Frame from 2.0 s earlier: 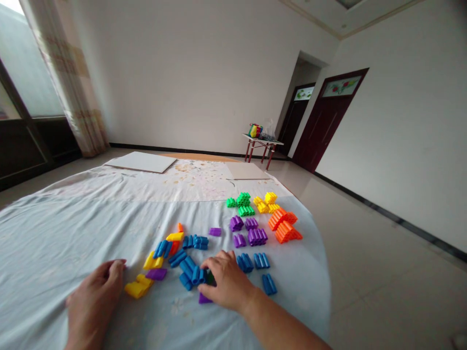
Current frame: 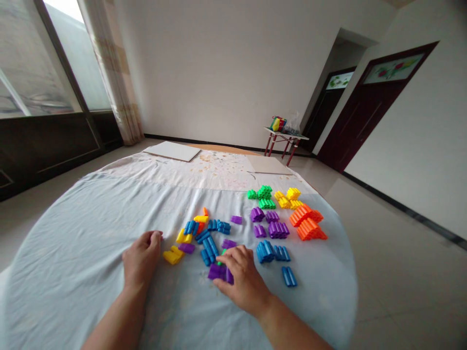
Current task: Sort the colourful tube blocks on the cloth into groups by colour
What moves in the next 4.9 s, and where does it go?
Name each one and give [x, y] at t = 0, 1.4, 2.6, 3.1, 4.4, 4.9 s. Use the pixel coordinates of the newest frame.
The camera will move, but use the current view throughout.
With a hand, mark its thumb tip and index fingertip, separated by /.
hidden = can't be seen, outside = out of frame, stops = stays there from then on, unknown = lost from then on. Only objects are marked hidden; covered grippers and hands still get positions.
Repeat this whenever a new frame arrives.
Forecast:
purple ridged tube block: [217, 272] [272, 210] [271, 215] stops
purple ridged tube block: [229, 244] [229, 244] [229, 244] [228, 244] [279, 225] [279, 225]
purple two-tube block: [230, 276] [230, 276] [230, 276] [230, 276] [230, 276] [239, 265]
right hand: [213, 283]/[214, 260] [278, 214]/[270, 203] [267, 221]/[260, 210] [232, 248]/[225, 241] [248, 256]/[244, 243] [235, 274]/[228, 260]

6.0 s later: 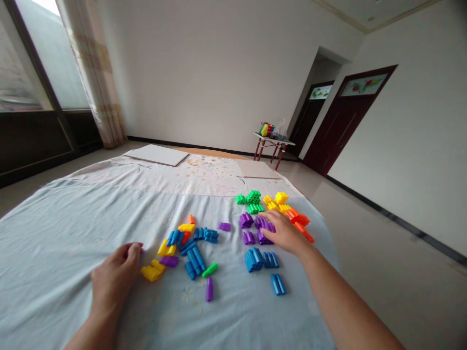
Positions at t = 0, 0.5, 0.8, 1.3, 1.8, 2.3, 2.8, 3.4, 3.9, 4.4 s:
blue multi-tube block: [196, 262] [193, 263] [191, 268] [191, 255] [201, 263] [201, 261] [275, 255] [273, 257] stops
left hand: [136, 246]/[140, 250] [136, 246]/[141, 250] [138, 245]/[142, 245] [181, 257]/[182, 248] [170, 248]/[171, 245] [145, 242]/[149, 243] stops
right hand: [262, 231]/[255, 217] [188, 280]/[195, 259] [199, 282]/[192, 253] [200, 269]/[191, 245] [205, 274]/[195, 257] [201, 273]/[198, 252] [289, 264]/[270, 242] [251, 270]/[238, 254] [197, 267]/[187, 254] [158, 263]/[169, 237]

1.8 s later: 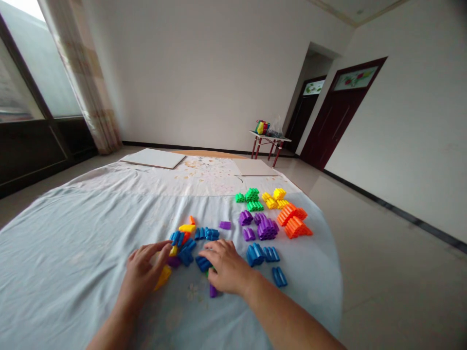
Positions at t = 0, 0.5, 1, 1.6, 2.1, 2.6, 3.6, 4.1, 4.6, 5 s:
blue multi-tube block: [204, 262] [203, 259] [276, 250] [274, 251] stops
blue two-tube block: [177, 239] [177, 239] [177, 239] [177, 239] [177, 239] [173, 244] [208, 272] [218, 276] [218, 292] [215, 290]
yellow ridged tube block: [168, 249] [168, 249] [168, 249] [168, 249] [168, 249] [167, 252] [188, 273] stops
purple two-tube block: [174, 262] [174, 262] [174, 262] [174, 262] [174, 262] [175, 270] [200, 284] stops
blue tube block: [186, 256] [186, 256] [186, 256] [186, 256] [186, 256] [192, 259] [203, 264] stops
left hand: [172, 249]/[173, 246] [147, 245]/[151, 246] [147, 243]/[151, 246] [147, 245]/[150, 245] [146, 245]/[152, 245] [148, 246]/[153, 246] [145, 246]/[150, 246] [144, 247]/[149, 246] [144, 247]/[149, 247] [145, 251]/[148, 251]
right hand: [208, 272]/[198, 256] [204, 271]/[200, 251] [289, 258]/[270, 237] [252, 265]/[239, 250] [200, 265]/[189, 253] [162, 264]/[171, 239] [211, 266]/[199, 262] [215, 287]/[214, 264] [230, 301]/[207, 286] [211, 301]/[214, 280]

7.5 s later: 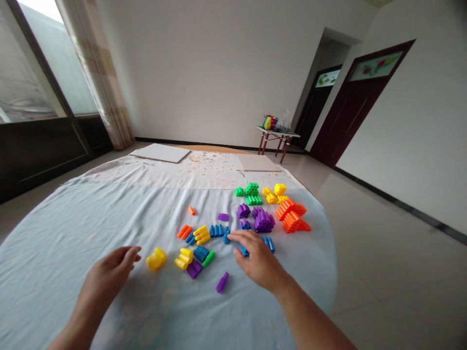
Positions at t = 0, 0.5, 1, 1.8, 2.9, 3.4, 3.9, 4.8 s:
blue tube block: [228, 234] [234, 228] [235, 228] [233, 227] [256, 232] [250, 241] stops
small blue tube block: [227, 235] [227, 235] [227, 235] [227, 235] [227, 235] [227, 235] [227, 235] [217, 263]
right hand: [238, 249]/[227, 238] [240, 231]/[235, 222] [250, 236]/[246, 231] [237, 232]/[229, 227] [254, 243]/[247, 225] [251, 257]/[241, 235] [239, 248]/[236, 223] [220, 261]/[212, 260]

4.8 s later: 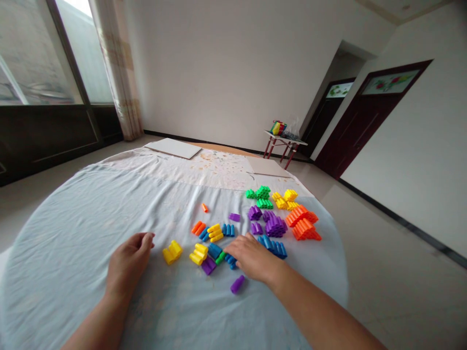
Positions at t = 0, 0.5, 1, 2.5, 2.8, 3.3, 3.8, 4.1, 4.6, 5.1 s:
small blue tube block: [231, 261] [250, 281] [254, 282] hidden [281, 272] stops
blue three-tube block: [228, 229] [228, 229] [228, 229] [228, 229] [234, 231] [249, 236] [282, 243] [280, 244] stops
right hand: [235, 259]/[226, 257] [256, 280]/[252, 271] [267, 288]/[251, 271] [244, 243]/[234, 227] [228, 239]/[221, 226] [255, 246]/[249, 219] [292, 253]/[279, 231] [289, 255]/[275, 234] [232, 255]/[221, 241] [227, 237]/[219, 227]

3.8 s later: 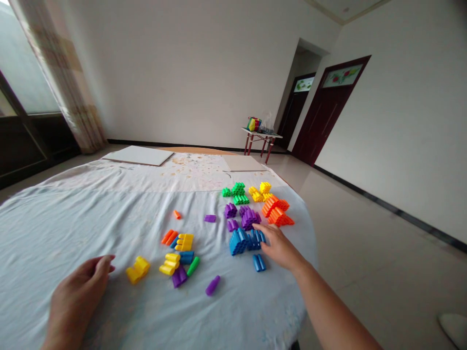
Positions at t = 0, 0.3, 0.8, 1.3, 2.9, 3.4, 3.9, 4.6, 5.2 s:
yellow three-tube block: [184, 242] [184, 242] [184, 242] [194, 237] [270, 181] [264, 182] stops
yellow two-tube block: [138, 269] [138, 269] [138, 269] [138, 269] [138, 269] [138, 269] [138, 269] [138, 269] [131, 275]
right hand: [265, 244]/[251, 226] [263, 246]/[249, 229] [201, 260]/[188, 249] [199, 242]/[191, 233] [274, 186]/[269, 178] [269, 186]/[262, 180] [251, 184]/[244, 180] [173, 255]/[157, 247] [132, 279]/[139, 268]

